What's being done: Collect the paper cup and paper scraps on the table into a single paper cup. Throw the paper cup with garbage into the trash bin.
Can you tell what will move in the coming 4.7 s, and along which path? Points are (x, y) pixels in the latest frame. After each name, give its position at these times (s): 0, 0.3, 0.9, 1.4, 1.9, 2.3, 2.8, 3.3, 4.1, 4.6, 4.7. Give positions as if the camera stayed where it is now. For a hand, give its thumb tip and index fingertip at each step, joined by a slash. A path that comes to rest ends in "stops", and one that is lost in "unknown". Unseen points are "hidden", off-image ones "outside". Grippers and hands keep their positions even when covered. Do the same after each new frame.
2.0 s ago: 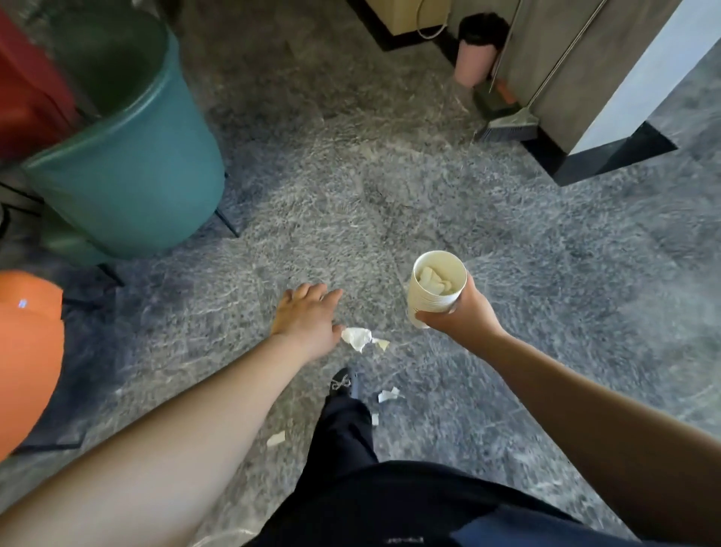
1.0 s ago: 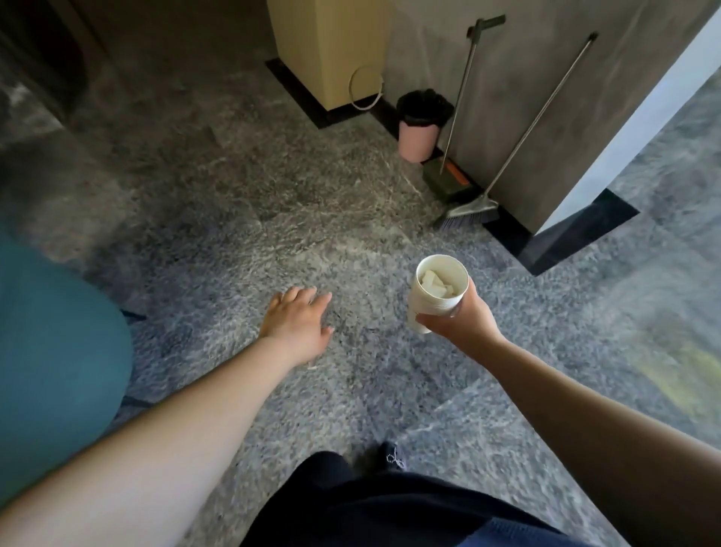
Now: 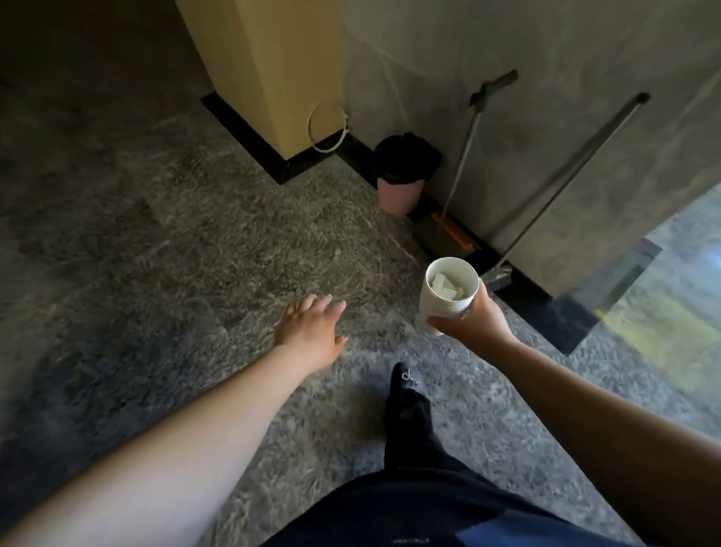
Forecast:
white paper cup with scraps: (448, 291) (435, 239) (420, 194) (436, 178) (426, 168) (398, 170) stops
left hand: (347, 332)/(342, 294) (357, 235)/(353, 209) (333, 122)/(334, 105) (354, 89)/(359, 79) (363, 80)/(368, 72) (363, 73)/(368, 70) (402, 64)/(411, 64) (390, 83)/(396, 81) (406, 78)/(412, 73) (490, 76)/(498, 66) (500, 83)/(507, 70)
right hand: (424, 316)/(450, 279) (419, 209)/(437, 181) (377, 118)/(405, 104) (394, 85)/(424, 78) (401, 72)/(425, 67) (416, 107)/(422, 112) (437, 111)/(442, 111) (444, 113)/(448, 112) (454, 119)/(458, 116) (519, 121)/(530, 121) (535, 119)/(550, 118)

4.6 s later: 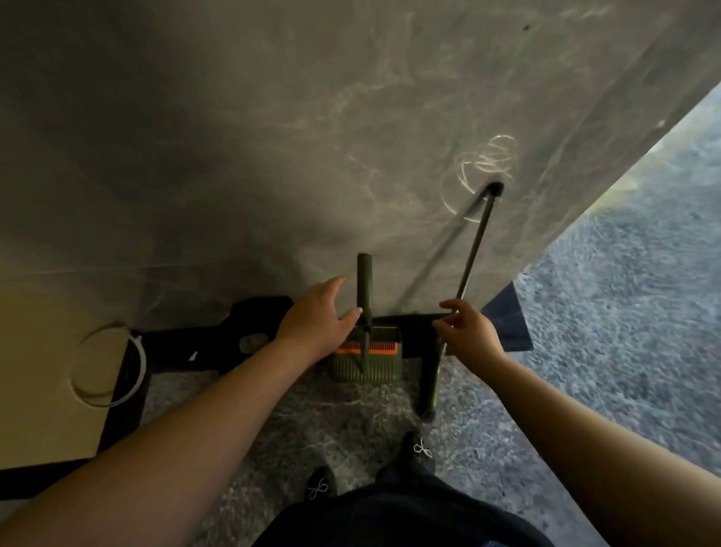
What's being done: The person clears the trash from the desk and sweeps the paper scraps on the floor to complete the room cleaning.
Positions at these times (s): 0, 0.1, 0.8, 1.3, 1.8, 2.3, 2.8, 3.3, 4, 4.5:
long-handled broom: (442, 347) (442, 347) (442, 347) (446, 324) (440, 346) (438, 379) (436, 394) (424, 405) (372, 417) (297, 460)
green dustpan with orange comb: (367, 353) (367, 353) (373, 349) (371, 349) (371, 352) (371, 362) (365, 375) (340, 437) (329, 467) (262, 534)
left hand: (359, 306)/(343, 272) (376, 300)/(355, 265) (385, 278)/(365, 240) (382, 282)/(362, 245) (381, 304)/(359, 264) (372, 385)/(355, 335) (369, 440)/(353, 385) (334, 502)/(311, 443) outside/(243, 527) outside
right hand: (435, 322)/(441, 306) (450, 306)/(457, 287) (474, 219)/(500, 195) (476, 212)/(481, 203) (476, 272)/(481, 277) (477, 402)/(470, 399) (462, 514)/(451, 477) outside/(457, 518) outside outside

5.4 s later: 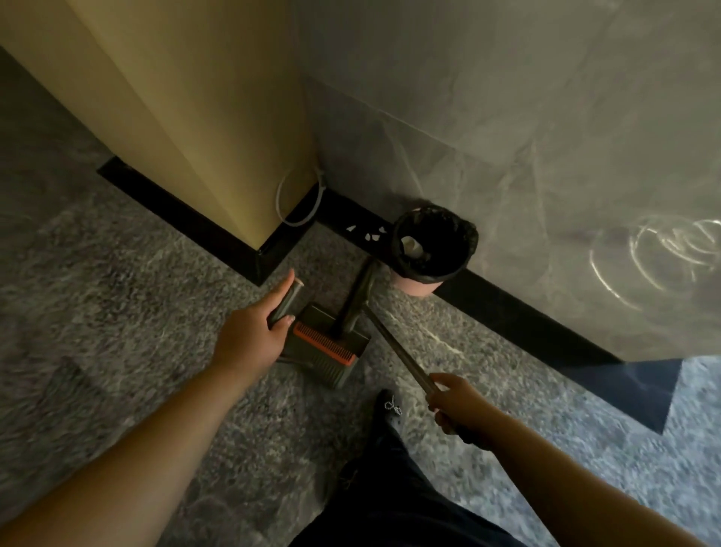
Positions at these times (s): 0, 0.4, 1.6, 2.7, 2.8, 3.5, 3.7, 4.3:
long-handled broom: (368, 312) (390, 257) (355, 194) (342, 164) (339, 165) (336, 162) (346, 157) (325, 185)
green dustpan with orange comb: (323, 345) (319, 265) (270, 174) (263, 157) (265, 161) (270, 162) (275, 164) (275, 168)
left hand: (291, 314)/(288, 267) (293, 241)/(291, 194) (257, 155)/(263, 109) (252, 142)/(253, 98) (255, 148)/(254, 104) (259, 144)/(261, 98) (263, 145)/(265, 101) (263, 144)/(266, 104)
right hand: (430, 401)/(423, 378) (436, 323)/(425, 321) (381, 249)/(376, 247) (379, 207)/(379, 215) (377, 212)/(374, 214) (375, 219)/(372, 218) (380, 201)/(376, 206) (372, 225)/(373, 229)

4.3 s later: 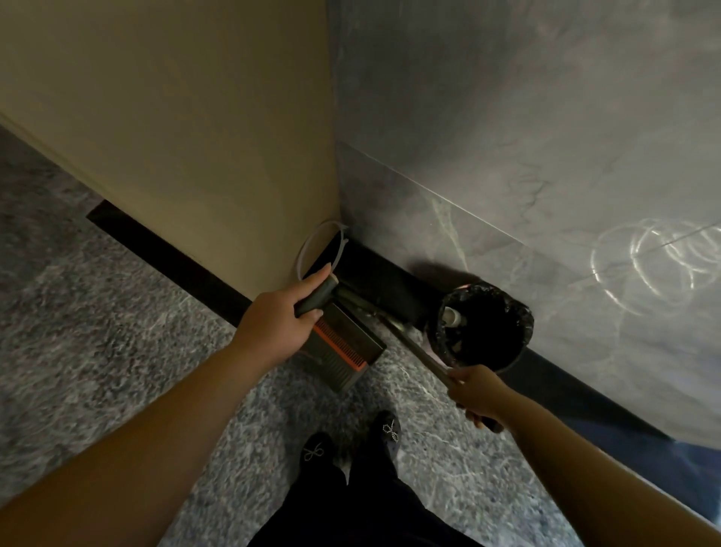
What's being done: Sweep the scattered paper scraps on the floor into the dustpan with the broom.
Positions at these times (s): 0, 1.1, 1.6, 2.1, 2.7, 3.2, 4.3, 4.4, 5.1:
long-handled broom: (385, 321) (361, 338) (364, 347) (348, 354) (392, 360) (394, 457) outside outside outside
green dustpan with orange comb: (341, 347) (323, 358) (323, 364) (314, 376) (354, 417) outside outside outside outside
left hand: (321, 307)/(328, 260) (307, 314)/(313, 268) (305, 319)/(314, 273) (299, 328)/(309, 283) (303, 374)/(307, 331) (293, 526)/(277, 484) outside outside unknown
right hand: (454, 392)/(449, 386) (429, 400)/(424, 396) (417, 407)/(410, 400) (418, 443)/(410, 434) (472, 433)/(459, 425) (497, 505)/(492, 507) outside outside outside

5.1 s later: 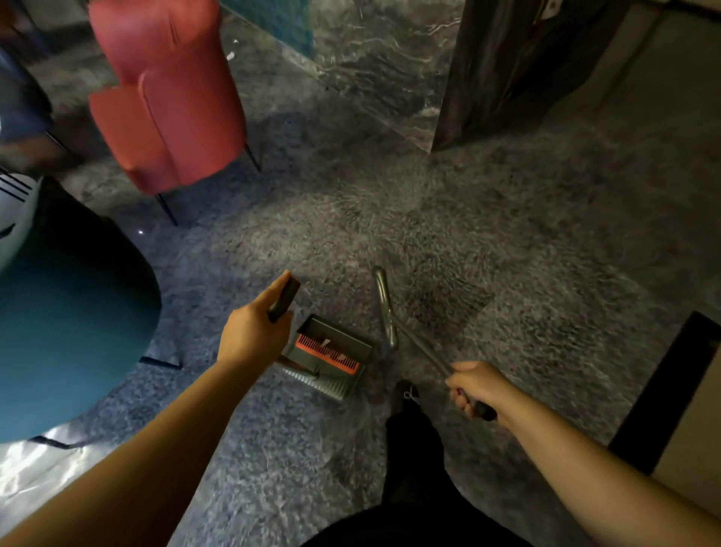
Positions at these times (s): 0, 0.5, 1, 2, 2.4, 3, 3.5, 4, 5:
long-handled broom: (395, 320) (383, 188) (355, 114) (317, 18) outside outside outside outside outside
green dustpan with orange comb: (327, 358) (343, 196) (324, 111) (310, 14) outside outside outside outside outside
left hand: (287, 310)/(281, 268) (302, 162)/(293, 130) (297, 87)/(292, 60) outside outside outside outside outside outside
right hand: (450, 384)/(444, 372) (432, 225)/(428, 223) (394, 142)/(394, 141) (355, 31)/(354, 38) (336, 9)/(334, 14) outside outside outside outside

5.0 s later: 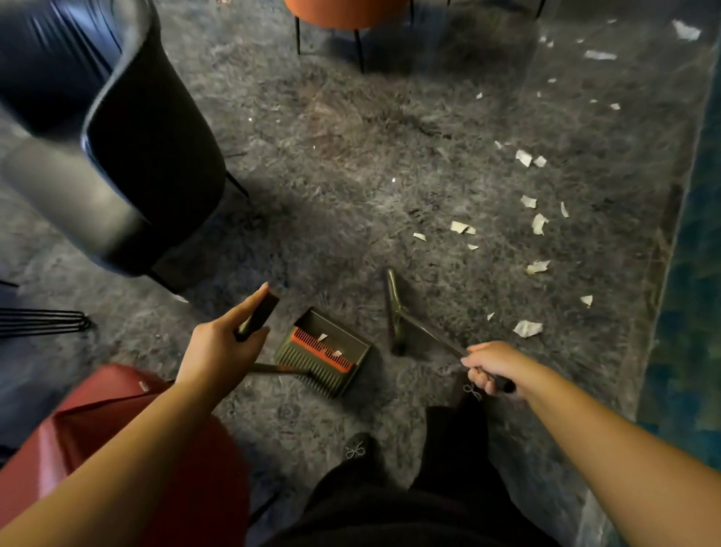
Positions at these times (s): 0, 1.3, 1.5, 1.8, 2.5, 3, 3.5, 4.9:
long-handled broom: (404, 315) (637, 256) (634, 273) (603, 264) (562, 244) (601, 190) (665, 240) (558, 186)
green dustpan with orange comb: (322, 352) (555, 208) (547, 211) (547, 206) (535, 189) (533, 166) (589, 166) (544, 169)
large crumpled paper scrap: (527, 328) (527, 328) (527, 328) (527, 328) (501, 294) (500, 224) stops
crumpled paper scrap: (537, 266) (537, 266) (537, 266) (537, 266) (626, 169) (646, 159) (668, 149) (580, 143)
left hand: (265, 330)/(262, 281) (522, 187)/(547, 141) (519, 186)/(543, 141) (517, 179)/(548, 132) (495, 171)/(536, 121) (507, 163)/(547, 111) (549, 155)/(599, 103) (518, 142)/(534, 98)
right hand: (463, 362)/(461, 355) (630, 328)/(621, 325) (608, 335)/(602, 333) (584, 336)/(578, 334) (538, 298)/(534, 293) (578, 260)/(572, 254) (650, 294)/(637, 290) (590, 234)/(583, 229)

